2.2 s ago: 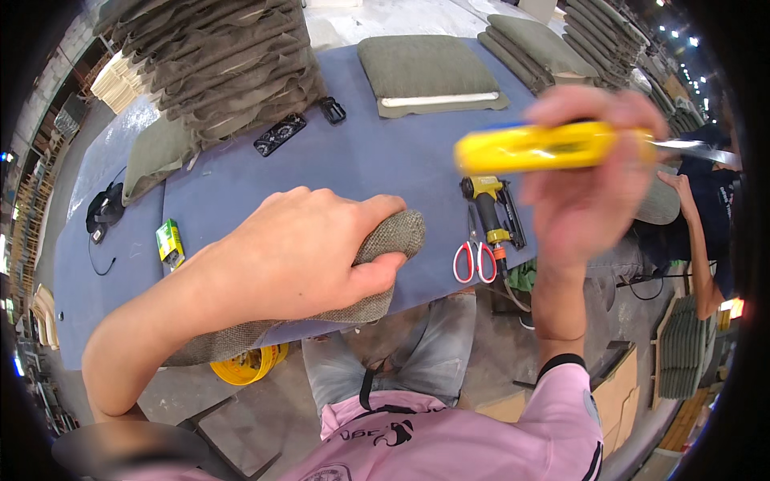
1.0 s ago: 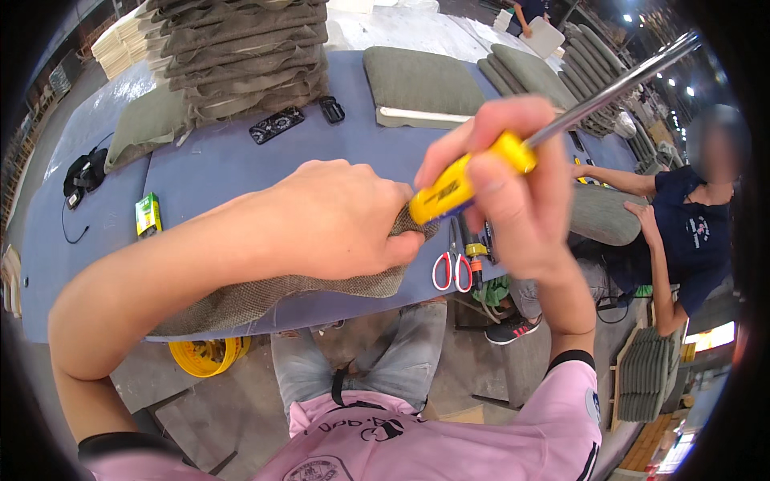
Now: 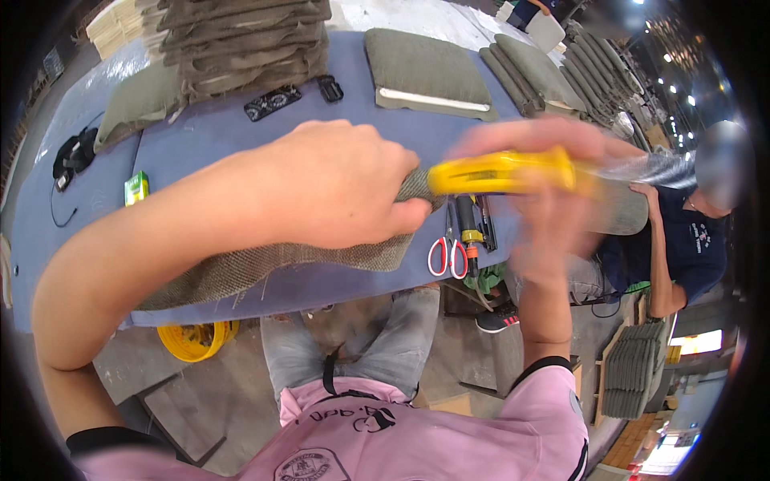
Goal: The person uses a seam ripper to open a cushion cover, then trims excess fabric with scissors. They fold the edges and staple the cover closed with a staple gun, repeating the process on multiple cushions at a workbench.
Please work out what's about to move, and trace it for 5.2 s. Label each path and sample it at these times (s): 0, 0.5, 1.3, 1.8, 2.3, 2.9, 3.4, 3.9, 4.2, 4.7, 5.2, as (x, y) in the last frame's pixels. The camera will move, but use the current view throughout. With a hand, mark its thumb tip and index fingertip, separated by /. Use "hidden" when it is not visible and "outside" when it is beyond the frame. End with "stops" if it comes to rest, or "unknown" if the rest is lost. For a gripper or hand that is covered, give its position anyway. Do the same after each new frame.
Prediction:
olive green cushion: (295, 255) (280, 257) (276, 210) (255, 230) (263, 253) (310, 290) (250, 229) (233, 103) (234, 158) (270, 225) (254, 242)
yellow and blue screwdriver: (547, 172) (503, 134) (395, 211) stops
yellow and black staple gun: (470, 220) (480, 210) (489, 200) (435, 239) (438, 259) (476, 207) (471, 220) stops
left hand: (408, 208)/(390, 178) (400, 215)/(392, 173) (410, 156)/(414, 111) (384, 160)/(408, 112) (390, 197)/(422, 142) (448, 308)/(464, 294) (370, 132)/(355, 148) unknown
right hand: (637, 198)/(599, 140) (532, 113)/(503, 109) (471, 192)/(489, 180) (402, 254)/(410, 234) (401, 277)/(410, 257) (477, 199)/(489, 195) (435, 364)/(430, 359) (481, 290)/(476, 285) (393, 313)/(403, 299) (382, 325)/(395, 303) (320, 273)/(348, 231)

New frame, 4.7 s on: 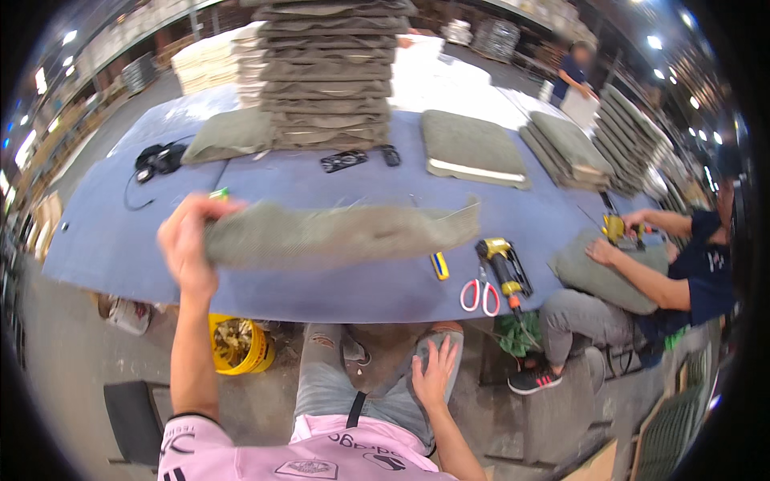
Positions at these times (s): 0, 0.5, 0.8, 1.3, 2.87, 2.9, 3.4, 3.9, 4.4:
olive green cushion: (337, 234) (315, 262) (328, 244) (328, 244) (328, 244) (328, 244) (328, 244) (328, 243) (329, 250)
left hand: (189, 211)/(226, 213) (250, 324)/(233, 297) (286, 338)/(281, 309) (352, 219)/(359, 210) (346, 239)/(350, 229) (333, 249)/(338, 238) (260, 234)/(257, 231) stops
right hand: (415, 360)/(431, 341) (371, 274)/(397, 242) (411, 332)/(428, 307) (405, 408)/(449, 396) (440, 417)/(445, 409) (432, 411)/(438, 403) (412, 377)/(407, 363) (445, 380)/(443, 371) (383, 385)/(381, 371)

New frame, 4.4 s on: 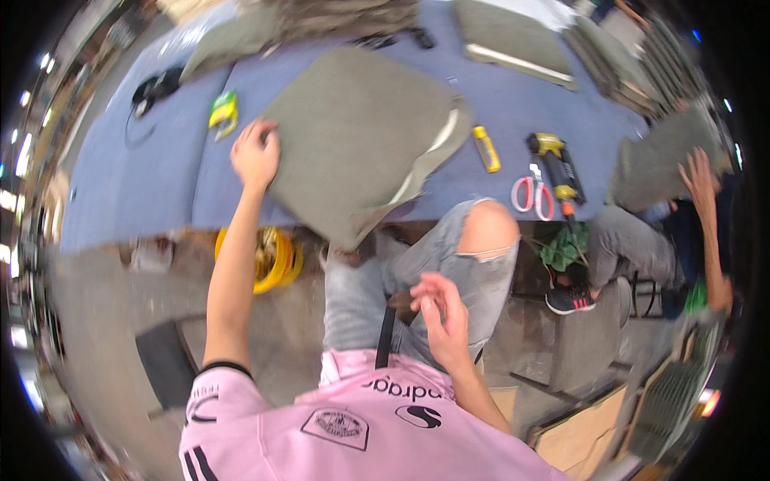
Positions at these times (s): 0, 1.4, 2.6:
left hand: (270, 134)/(271, 127) (373, 246)/(370, 218) (370, 219)/(361, 218)
right hand: (425, 297)/(423, 280) (385, 229)/(388, 254) (561, 168)/(574, 143)

